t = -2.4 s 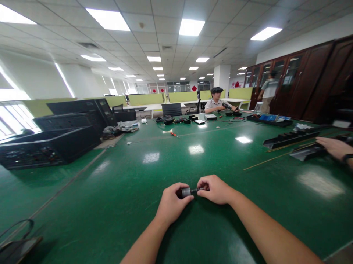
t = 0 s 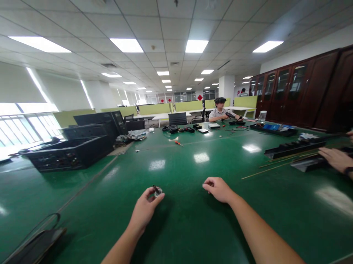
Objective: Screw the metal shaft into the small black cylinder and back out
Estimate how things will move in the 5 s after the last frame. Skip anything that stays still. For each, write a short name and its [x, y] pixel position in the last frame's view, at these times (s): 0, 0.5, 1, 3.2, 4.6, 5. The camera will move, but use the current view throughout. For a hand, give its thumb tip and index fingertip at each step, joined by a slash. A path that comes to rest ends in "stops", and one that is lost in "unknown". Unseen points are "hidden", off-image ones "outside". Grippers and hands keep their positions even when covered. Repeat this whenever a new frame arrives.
black and silver cylinder with shaft: [156, 193] [129, 216] outside [111, 219] [186, 196] [187, 197]
small dark metal coil spring: [210, 186] [205, 194] [199, 205] hidden [198, 196] [200, 195]
right hand: [203, 185]/[203, 188] [197, 189]/[198, 192] [199, 205]/[196, 203] [196, 205]/[191, 198] [195, 201]/[194, 199] [195, 199]/[193, 199]

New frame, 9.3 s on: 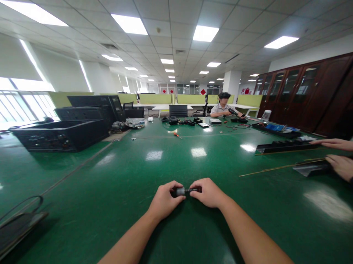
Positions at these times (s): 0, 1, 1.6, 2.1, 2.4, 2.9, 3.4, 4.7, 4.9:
black and silver cylinder with shaft: [180, 191] [180, 192] [179, 191] [178, 188] [164, 181] [103, 209] hidden [67, 243] [67, 243]
small dark metal coil spring: [195, 189] [195, 190] [197, 188] [201, 184] [204, 182] [202, 183] [189, 190] hidden hidden
left hand: [183, 197]/[184, 190] [183, 197]/[184, 190] [183, 196]/[184, 189] [182, 193]/[181, 186] [171, 182]/[166, 173] [109, 215]/[109, 204] [106, 224]/[104, 202] unknown
right hand: [192, 193]/[189, 192] [192, 193]/[189, 192] [193, 192]/[191, 191] [197, 188]/[194, 187] [200, 185]/[198, 183] [200, 186]/[197, 183] [190, 191]/[185, 193] [190, 195]/[186, 193] [190, 196]/[186, 193]

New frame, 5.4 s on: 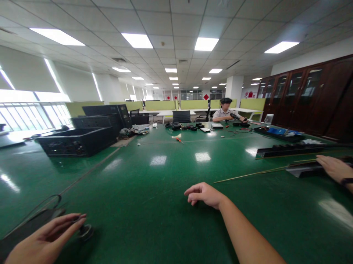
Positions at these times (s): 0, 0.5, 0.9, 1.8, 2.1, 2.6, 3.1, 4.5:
black and silver cylinder with shaft: [85, 232] [106, 212] [179, 188] [178, 193] stops
small dark metal coil spring: hidden hidden [197, 186] [193, 194] stops
right hand: [188, 198]/[184, 195] [187, 198]/[184, 195] [192, 192]/[189, 181] [189, 197]/[186, 196] stops

